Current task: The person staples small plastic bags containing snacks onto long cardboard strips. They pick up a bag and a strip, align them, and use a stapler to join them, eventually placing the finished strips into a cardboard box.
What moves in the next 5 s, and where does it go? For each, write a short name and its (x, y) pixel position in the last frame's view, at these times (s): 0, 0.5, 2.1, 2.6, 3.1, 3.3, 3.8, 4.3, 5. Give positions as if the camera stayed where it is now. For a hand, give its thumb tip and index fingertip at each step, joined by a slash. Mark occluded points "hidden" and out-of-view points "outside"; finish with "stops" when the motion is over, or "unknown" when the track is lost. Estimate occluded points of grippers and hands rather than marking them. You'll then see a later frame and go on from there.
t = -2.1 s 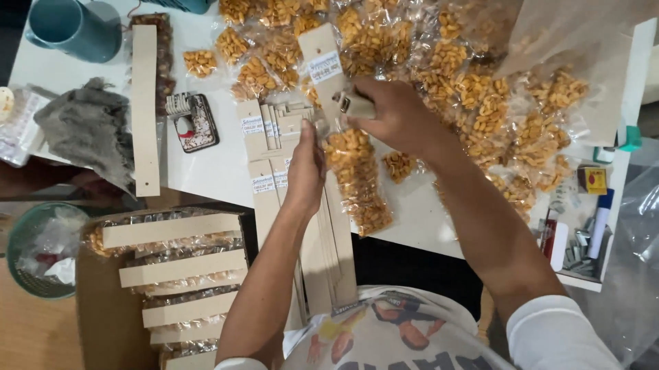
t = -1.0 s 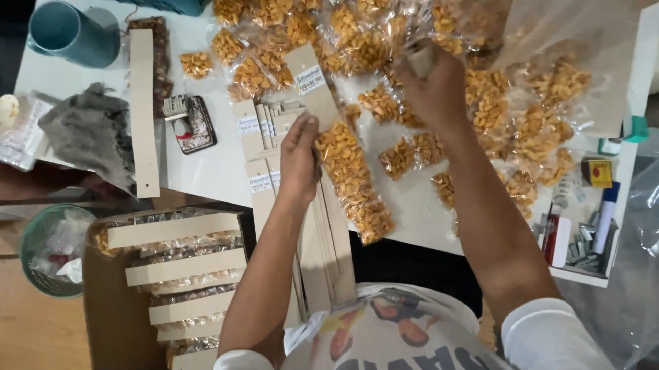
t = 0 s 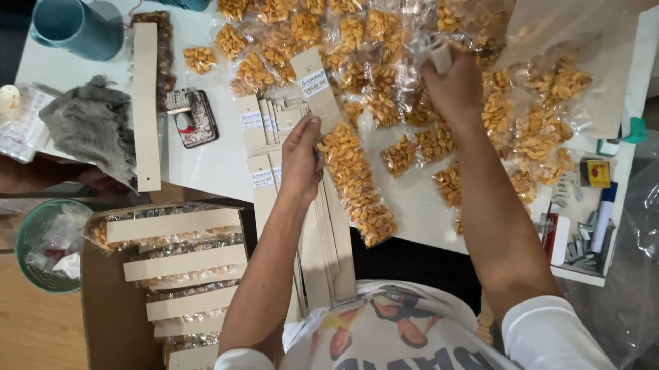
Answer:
beige stapler: (440, 57) (378, 90) hidden (541, 68) (510, 70) (499, 70) (474, 72) (421, 213) (462, 209)
labelled cardboard strip for snack bags: (343, 146) (355, 145) (197, 365) (198, 358) stops
large clear plastic bag: (577, 51) (577, 51) hidden (511, 27) outside outside (602, 83) stops
left hand: (317, 121)/(316, 112) (312, 115)/(337, 117) outside/(257, 359) (235, 263)/(233, 250) (348, 187)/(331, 150) (348, 187)/(331, 147) (349, 183)/(335, 152) (339, 205)/(329, 177) (333, 280)/(298, 249)
right hand: (422, 60)/(425, 58) (356, 104)/(360, 84) (456, 146)/(463, 137) (494, 59)/(527, 50) unknown

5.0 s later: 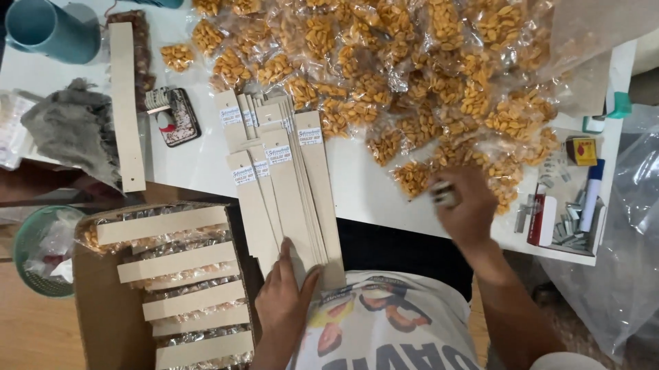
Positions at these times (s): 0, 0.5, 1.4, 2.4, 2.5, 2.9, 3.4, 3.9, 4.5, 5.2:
beige stapler: (444, 193) (435, 188) (366, 155) (322, 121) (323, 101) (352, 86) (334, 114) (327, 101) (403, 120) (346, 107)
labelled cardboard strip for snack bags: (290, 206) (260, 205) (307, 60) (282, 67) (277, 65) (220, 69) (281, 72) (287, 60) (277, 94) (296, 70)
small bag of orange snacks: (413, 178) (432, 162) (339, 189) (312, 166) (309, 166) (294, 166) (316, 165) (325, 161) (327, 178) (337, 166)
left hand: (320, 271)/(285, 242) (282, 264)/(279, 263) (316, 157)/(338, 167) (305, 161)/(284, 142) (308, 168)/(285, 138) (273, 150)/(273, 171) (291, 136)/(313, 148) (319, 155)/(332, 157) (306, 153)/(308, 146) (320, 154)/(335, 161)
right hand: (437, 180)/(438, 176) (434, 183)/(433, 178) (352, 165)/(355, 142) (328, 76)/(295, 80) (318, 79)/(286, 94) (348, 82)/(347, 66) (315, 122)/(319, 121) (338, 64)/(319, 69) (368, 133)/(368, 119) (349, 77)/(330, 101)

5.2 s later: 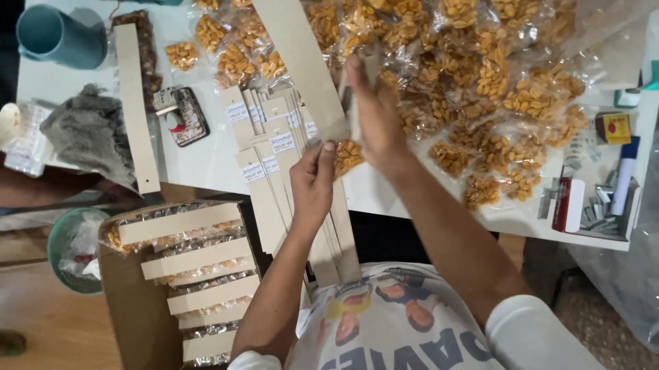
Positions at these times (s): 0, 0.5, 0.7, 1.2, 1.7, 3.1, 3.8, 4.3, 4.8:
beige stapler: (355, 98) (399, 42) (425, 77) (356, 98) (361, 109) (360, 105) (357, 101) (435, 88) (359, 71)
labelled cardboard strip for snack bags: (302, 62) (278, 80) (292, 70) (309, 77) (339, 69) (322, 85) (342, 80) (307, 83) (318, 81)
small bag of orange snacks: (348, 159) (344, 177) (343, 176) (347, 183) (359, 176) (356, 188) (360, 184) (357, 189) (358, 191)
small bag of orange snacks: hidden (393, 122) (374, 144) (347, 158) (357, 165) (352, 171) hidden hidden hidden
small bag of orange snacks: hidden hidden hidden hidden hidden hidden hidden (361, 137) (344, 146)
left hand: (330, 148)/(347, 155) (320, 147)/(310, 136) (324, 144)/(327, 136) (328, 138)/(341, 149) (353, 158)/(358, 144) (315, 131)/(341, 132) (346, 147)/(351, 135) (318, 133)/(316, 127) (327, 132)/(339, 143)
right hand: (357, 67)/(338, 92) (396, 59)/(404, 37) (392, 109)/(395, 105) (334, 110)/(344, 107) (364, 74)/(346, 101) (346, 119)/(349, 96) (365, 63)/(332, 72) (386, 103)/(395, 98) (336, 81)/(341, 88)

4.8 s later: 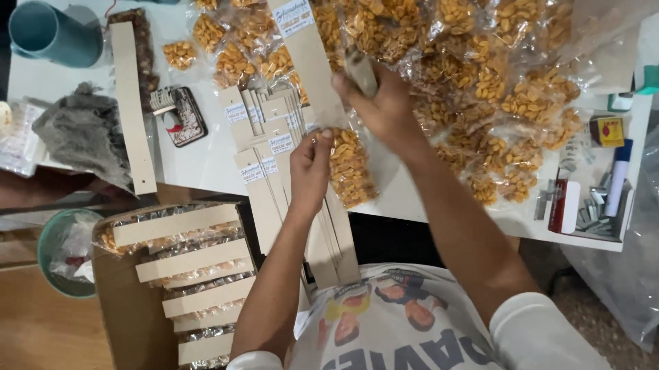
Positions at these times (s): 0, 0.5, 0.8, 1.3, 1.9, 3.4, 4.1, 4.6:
beige stapler: (360, 72) (379, 93) (436, 63) (352, 93) (339, 113) (340, 54) (382, 39) (330, 79)
labelled cardboard strip for snack bags: (319, 82) (311, 93) (307, 103) (309, 104) (296, 127) (309, 112) (306, 133) (312, 129)
small bag of orange snacks: (358, 192) (365, 196) (364, 201) (364, 200) (368, 202) (358, 203) (371, 211) (371, 213)
small bag of orange snacks: hidden hidden hidden hidden hidden hidden (312, 73) (325, 134)
left hand: (328, 133)/(339, 145) (329, 140)/(331, 140) (311, 132)/(306, 123) (315, 128)/(331, 132) (299, 140)/(308, 141) (308, 127)/(316, 151) (284, 126)/(286, 116) (300, 121)/(312, 134)
right hand: (338, 82)/(342, 89) (371, 87)/(375, 67) (415, 76)/(421, 54) (329, 111)/(345, 102) (326, 103)/(328, 101) (316, 54)/(314, 69) (343, 58)/(345, 57) (309, 94)/(320, 91)

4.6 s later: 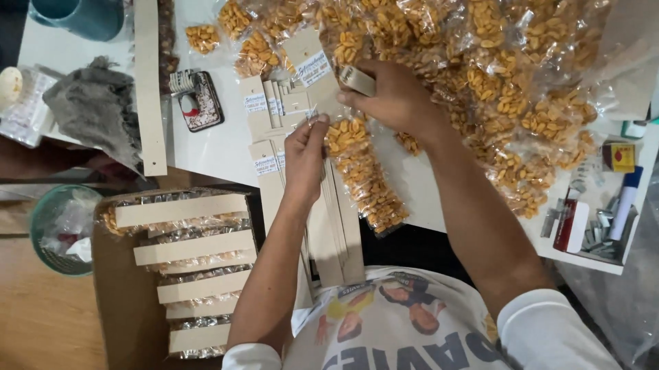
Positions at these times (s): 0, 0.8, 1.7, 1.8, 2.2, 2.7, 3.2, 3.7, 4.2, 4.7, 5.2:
beige stapler: (358, 80) (408, 94) (373, 57) (374, 67) (452, 84) (505, 50) (470, 45) (460, 82) (470, 123) (415, 135) (403, 156)
labelled cardboard strip for snack bags: (341, 128) (343, 142) (371, 153) (372, 151) (210, 266) (187, 242) (199, 241) stops
labelled cardboard strip for snack bags: hidden hidden hidden hidden hidden hidden (306, 186) (306, 186) (299, 183) (290, 194) (300, 71)
small bag of orange snacks: hidden hidden hidden hidden hidden (417, 136) (417, 136) (417, 136) (417, 136) (412, 143) (382, 183)
left hand: (325, 119)/(335, 133) (312, 118)/(318, 117) (347, 135)/(356, 145) (358, 139)/(363, 145) (183, 273)/(193, 265) (231, 256)/(225, 234) (357, 226)/(322, 198) (313, 230)/(319, 199) (330, 254)/(296, 237) (299, 252)/(293, 253) (333, 156)/(341, 166)
right hand: (337, 94)/(346, 91) (405, 101)/(406, 82) (367, 32)/(350, 63) (377, 37)/(354, 69) (426, 66)/(428, 75) (475, 54)/(485, 67) (453, 57)/(466, 18) (455, 94)/(442, 50) (465, 109)/(466, 83) (418, 117)/(417, 110) (384, 176)/(392, 162)

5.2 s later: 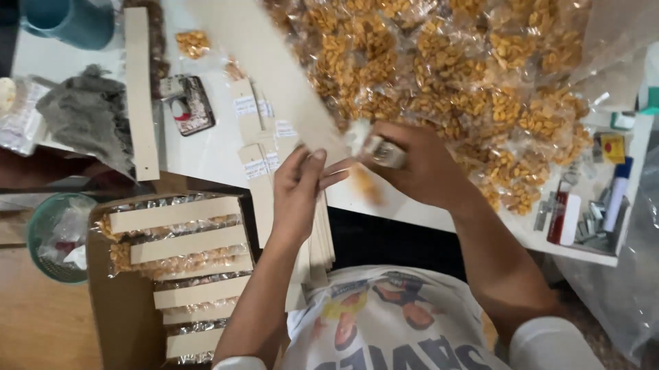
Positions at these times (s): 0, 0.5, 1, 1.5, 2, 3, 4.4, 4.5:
beige stapler: (384, 152) (393, 116) (369, 98) (379, 83) (363, 189) (393, 150) (402, 106) (399, 109)
labelled cardboard strip for snack bags: (283, 72) (320, 74) (330, 69) (284, 66) (326, 66) (310, 74) (315, 69) (304, 71)
small bag of orange snacks: (364, 180) (357, 167) (346, 163) (336, 159) (345, 162) (340, 170) (354, 166) (349, 169)
small bag of orange snacks: hidden hidden hidden hidden hidden (388, 170) (356, 158) (349, 161)
left hand: (317, 155)/(325, 165) (343, 148)/(350, 131) (344, 149)/(316, 113) (320, 137)/(310, 162) (329, 120)/(339, 144) (323, 146)/(334, 140) (334, 136)/(328, 130) (328, 139)/(322, 131)
right hand: (366, 173)/(373, 158) (362, 125)/(373, 109) (375, 55)/(334, 74) (381, 68)/(379, 66) (351, 175)/(357, 164) (371, 170)/(371, 158) (388, 109)/(393, 100) (391, 115)/(395, 92)

